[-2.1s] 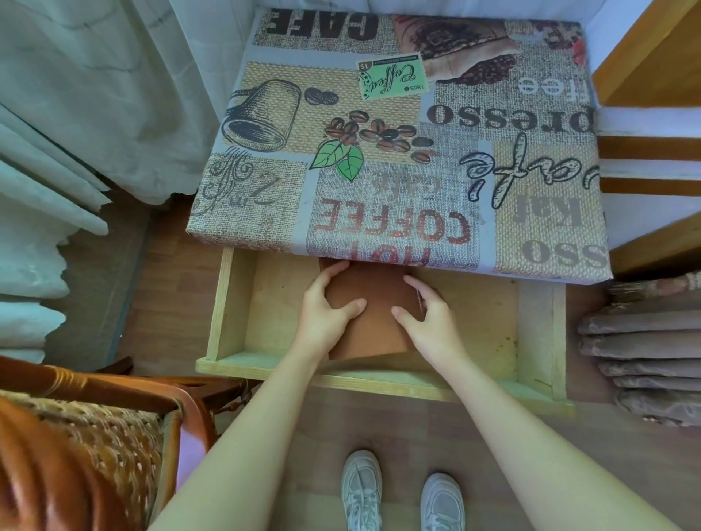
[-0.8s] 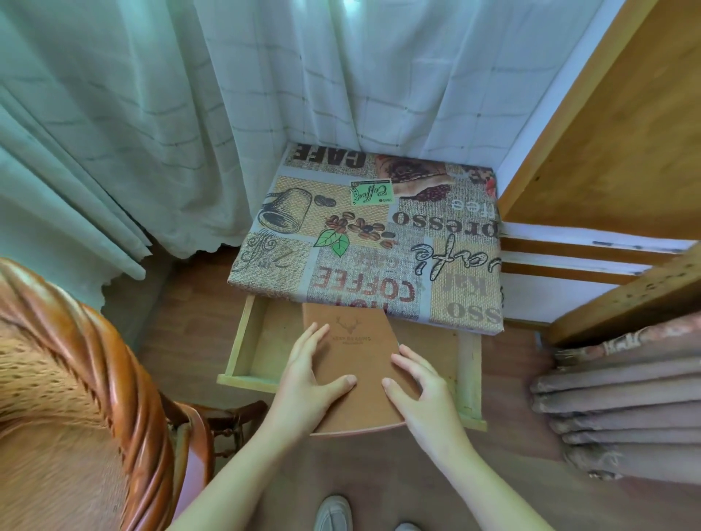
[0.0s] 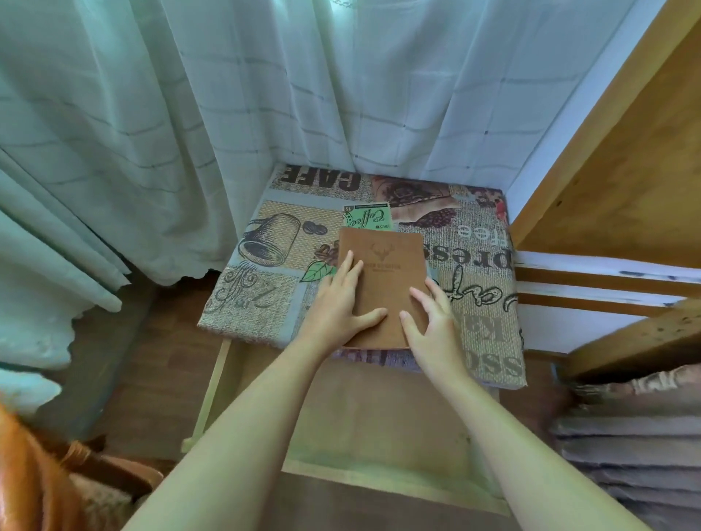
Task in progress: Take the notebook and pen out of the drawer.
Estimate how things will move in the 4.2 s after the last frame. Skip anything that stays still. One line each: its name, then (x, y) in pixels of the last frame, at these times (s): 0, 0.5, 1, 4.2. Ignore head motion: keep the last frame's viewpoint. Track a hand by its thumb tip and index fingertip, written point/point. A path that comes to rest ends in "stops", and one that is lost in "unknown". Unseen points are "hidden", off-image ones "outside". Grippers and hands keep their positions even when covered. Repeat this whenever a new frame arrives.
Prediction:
left hand: (387, 310)/(357, 258) (387, 299)/(370, 259) (386, 297)/(370, 258) (353, 309)/(285, 310)
right hand: (403, 311)/(411, 287) (403, 301)/(418, 279) (402, 312)/(417, 275) (370, 348)/(365, 324)

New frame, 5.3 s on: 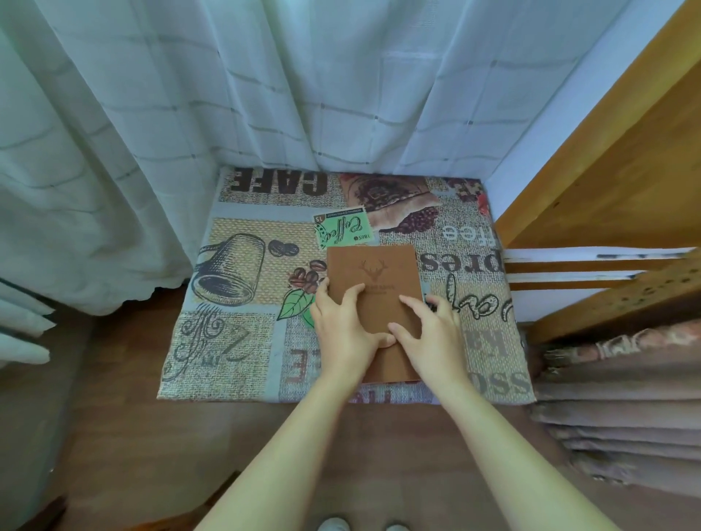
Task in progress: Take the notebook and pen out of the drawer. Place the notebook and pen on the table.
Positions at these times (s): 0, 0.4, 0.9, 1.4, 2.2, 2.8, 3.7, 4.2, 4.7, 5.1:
brown leather notebook: (373, 309) (381, 309) (388, 310) (405, 280) hidden hidden hidden hidden hidden hidden
white pen: hidden hidden (434, 299) (463, 290) hidden hidden hidden hidden hidden hidden
left hand: (395, 332)/(361, 283) (393, 328)/(369, 283) (381, 319)/(356, 277) (388, 293)/(366, 234) unknown
right hand: (392, 322)/(402, 295) (392, 324)/(408, 297) (427, 310)/(432, 288) (457, 292)/(450, 261) unknown

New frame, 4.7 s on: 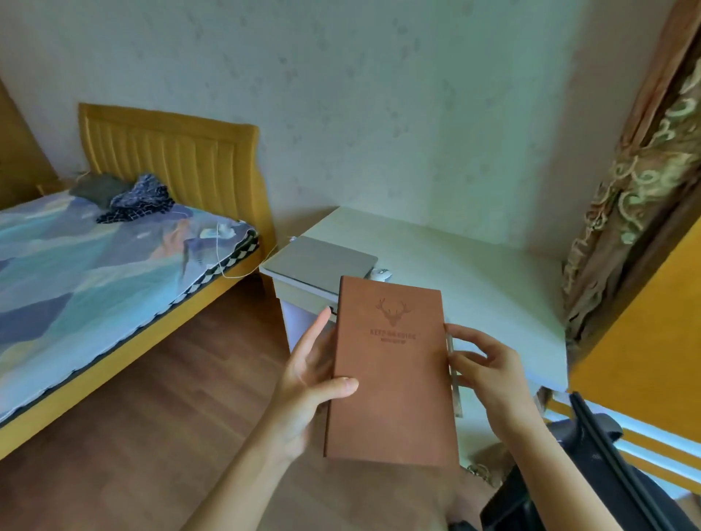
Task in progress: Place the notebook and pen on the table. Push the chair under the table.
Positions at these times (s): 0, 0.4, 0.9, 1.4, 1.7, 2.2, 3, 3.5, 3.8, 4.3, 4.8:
brown leather notebook: (391, 369) (421, 278) (448, 255) (432, 287) (427, 290) (426, 299) (424, 291) stops
white pen: (453, 370) (461, 279) (478, 259) (458, 286) (456, 293) (448, 300) stops
black office chair: (602, 476) (602, 476) (602, 476) (602, 476) (602, 476) (602, 476) (602, 476) (602, 476) (602, 476) (602, 476) outside
left hand: (362, 385)/(338, 310) (395, 286)/(393, 248) (430, 254)/(433, 232) (418, 282)/(421, 266) (417, 278)/(419, 270) (412, 281)/(410, 277) (450, 247)/(450, 250) (448, 243)/(449, 248) (485, 269)/(485, 275) (662, 468)/(693, 453) outside
right hand: (455, 361)/(442, 331) (464, 283)/(458, 264) (480, 265)/(477, 252) (459, 285)/(458, 278) (457, 293)/(457, 287) (456, 300)/(454, 294) (477, 257)/(480, 255) (480, 252)/(484, 249) (520, 289)/(529, 287) outside outside

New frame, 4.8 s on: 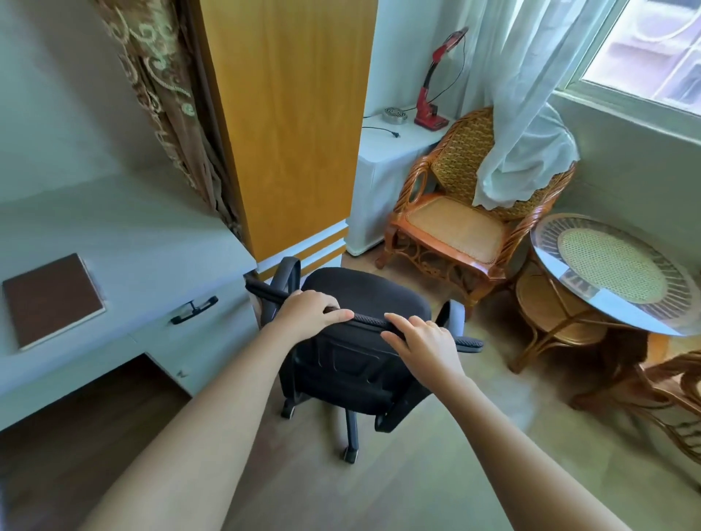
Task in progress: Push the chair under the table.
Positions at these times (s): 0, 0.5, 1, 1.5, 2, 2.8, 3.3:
black office chair: (356, 348) (338, 403) (283, 463) outside outside outside outside
left hand: (354, 309)/(338, 319) (303, 414)/(302, 410) outside outside outside outside outside
right hand: (385, 331)/(389, 310) (334, 443)/(335, 417) outside outside outside outside outside

